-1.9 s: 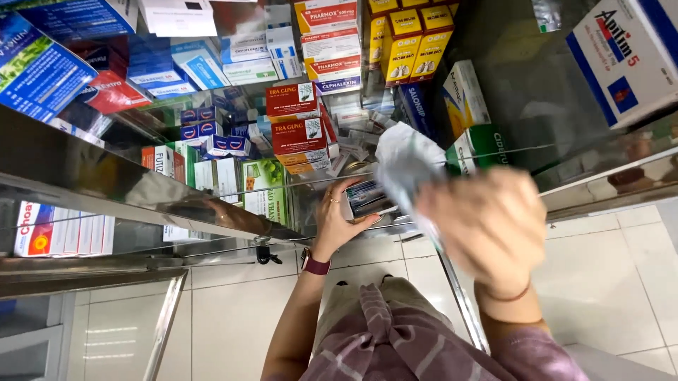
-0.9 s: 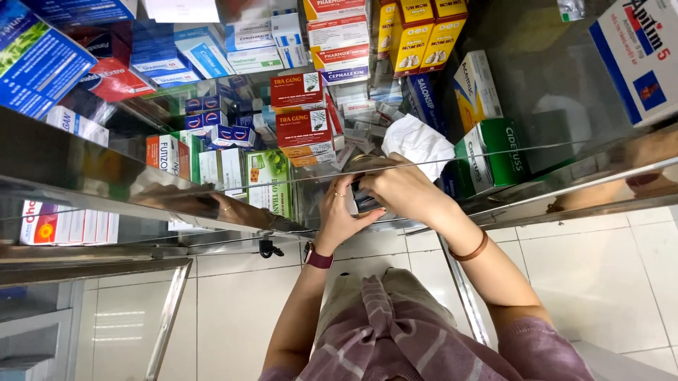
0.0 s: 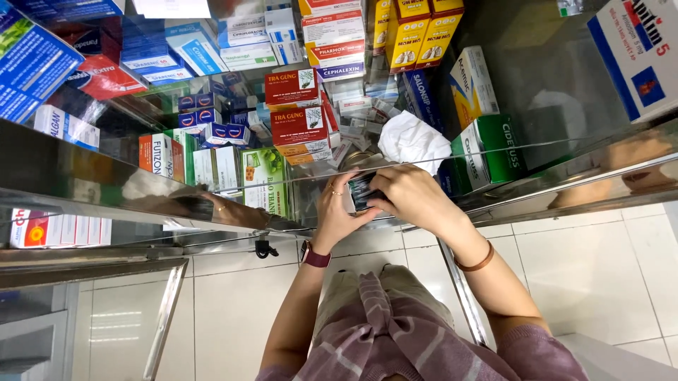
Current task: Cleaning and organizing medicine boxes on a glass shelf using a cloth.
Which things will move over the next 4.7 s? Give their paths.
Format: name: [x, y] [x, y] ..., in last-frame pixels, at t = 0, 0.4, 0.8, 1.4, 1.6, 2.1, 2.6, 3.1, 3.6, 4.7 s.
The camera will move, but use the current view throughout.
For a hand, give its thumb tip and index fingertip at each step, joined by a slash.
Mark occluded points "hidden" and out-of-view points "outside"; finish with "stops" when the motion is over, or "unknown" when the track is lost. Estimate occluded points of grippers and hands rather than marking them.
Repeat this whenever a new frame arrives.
silver foil sachet: hidden hidden hidden [364, 97] [477, 103] [369, 191] [367, 192] hidden hidden hidden
silver foil sachet: hidden hidden hidden [323, 113] [327, 115] [327, 115] [327, 115] [327, 115] [327, 115] [369, 183]

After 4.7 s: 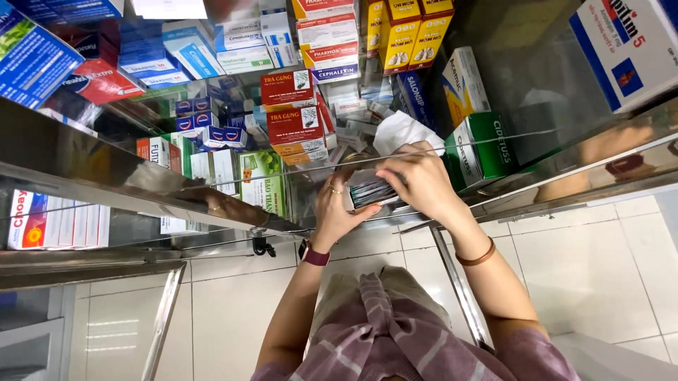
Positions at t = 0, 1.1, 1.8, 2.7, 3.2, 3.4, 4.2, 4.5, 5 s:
red Tra Gung tea box: [372, 190] [371, 179] [375, 179] [376, 183] [375, 184] [377, 184] [310, 168] [304, 169] [303, 165]
left hand: [380, 205]/[352, 167] [368, 204]/[338, 165] [355, 195]/[331, 167] [361, 199]/[360, 181] [363, 200]/[362, 186] [364, 197]/[361, 187] [346, 242]/[330, 225] stops
right hand: [381, 177]/[383, 170] [385, 203]/[387, 171] [395, 185]/[405, 151] [390, 199]/[388, 186] [391, 203]/[387, 191] [386, 209]/[388, 191] [324, 188]/[329, 171] [319, 188]/[324, 168] [369, 278]/[364, 260]

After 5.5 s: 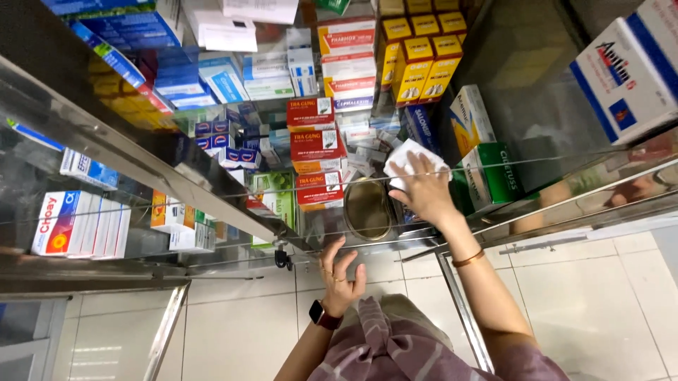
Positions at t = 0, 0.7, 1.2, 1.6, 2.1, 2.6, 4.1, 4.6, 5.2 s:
white cloth: [415, 164] [450, 39] outside [441, 37] [502, 114] [573, 57] [523, 100] [527, 100] [522, 103]
green and white Loratadin box: [334, 5] [334, 5] [334, 5] [334, 5] [413, 13] [492, 20] outside outside outside
left hand: [361, 263]/[353, 251] [386, 265]/[384, 256] [373, 262]/[371, 259] [414, 266]/[420, 261] outside [458, 25]/[444, 30] outside outside outside
right hand: [392, 192]/[396, 162] outside outside [436, 69]/[402, 51] [480, 162]/[451, 115] [559, 117]/[562, 59] [523, 117]/[537, 76] [521, 120]/[535, 74] [518, 120]/[530, 78]

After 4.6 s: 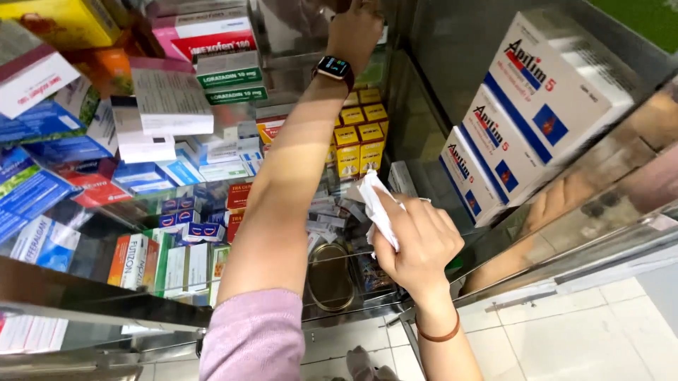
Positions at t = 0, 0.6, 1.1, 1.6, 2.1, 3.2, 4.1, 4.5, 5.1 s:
white cloth: [378, 208] [374, 211] [429, 165] [403, 180] [381, 169] [375, 189] [371, 189] [379, 181] [405, 183]
green and white Loratadin box: [229, 74] [273, 99] [346, 141] [371, 242] [357, 232] [363, 10] [365, 26] stops
green and white Loratadin box: [235, 95] [235, 95] [235, 95] [235, 95] [235, 95] [235, 95] [260, 92] [277, 70] [354, 243]
left hand: [364, 24]/[370, 17] [256, 67]/[263, 37] [341, 96]/[361, 93] [358, 220]/[344, 191] [352, 254]/[331, 216] [325, 7]/outside [262, 52]/[260, 37] [282, 83]/[268, 59] [353, 247]/[362, 219]
right hand: [382, 222]/[377, 189] [379, 222]/[372, 194] [434, 184]/[440, 165] [376, 221]/[402, 188] [368, 216]/[375, 184] [372, 199]/[378, 181] [367, 200]/[374, 183] [378, 194]/[381, 179] [388, 223]/[395, 173]

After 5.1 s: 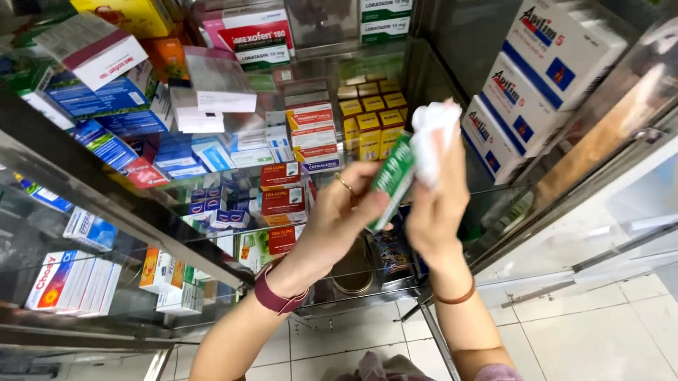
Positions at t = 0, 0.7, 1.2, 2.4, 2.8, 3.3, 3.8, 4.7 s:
white cloth: [434, 138] [422, 159] [409, 158] [414, 150] stops
green and white Loratadin box: [392, 180] [407, 183] [387, 16] outside outside outside outside outside
left hand: [385, 197]/[393, 177] [368, 217]/[376, 169] [352, 31]/[342, 10] [371, 41]/[365, 32] [363, 46]/[372, 16] [364, 34]/[365, 13] [381, 26]/outside [378, 31]/[390, 17]
right hand: [419, 173]/[425, 131] [396, 197]/[410, 165] [398, 161]/[409, 150] [402, 154]/[418, 146] stops

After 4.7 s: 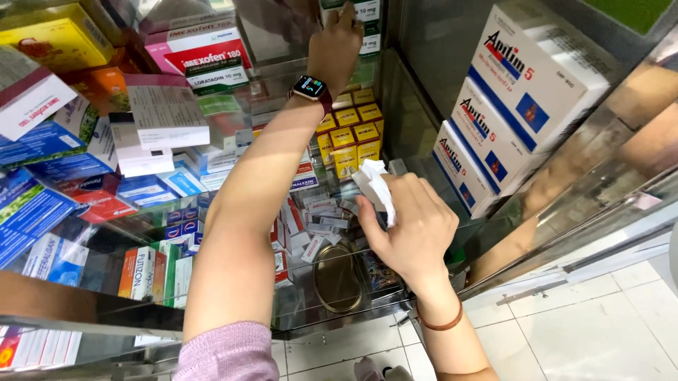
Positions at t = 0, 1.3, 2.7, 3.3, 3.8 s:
white cloth: [374, 188] [405, 164] [362, 170] [364, 172] [355, 173]
green and white Loratadin box: [217, 76] [413, 210] outside hidden hidden
left hand: [342, 38]/[353, 22] [399, 269]/[378, 186] [336, 3]/outside [362, 17]/[378, 9] unknown
right hand: [361, 194]/[378, 184] [454, 226]/[431, 166] [375, 195]/[363, 158] [375, 195]/[364, 161] [368, 197]/[356, 167]

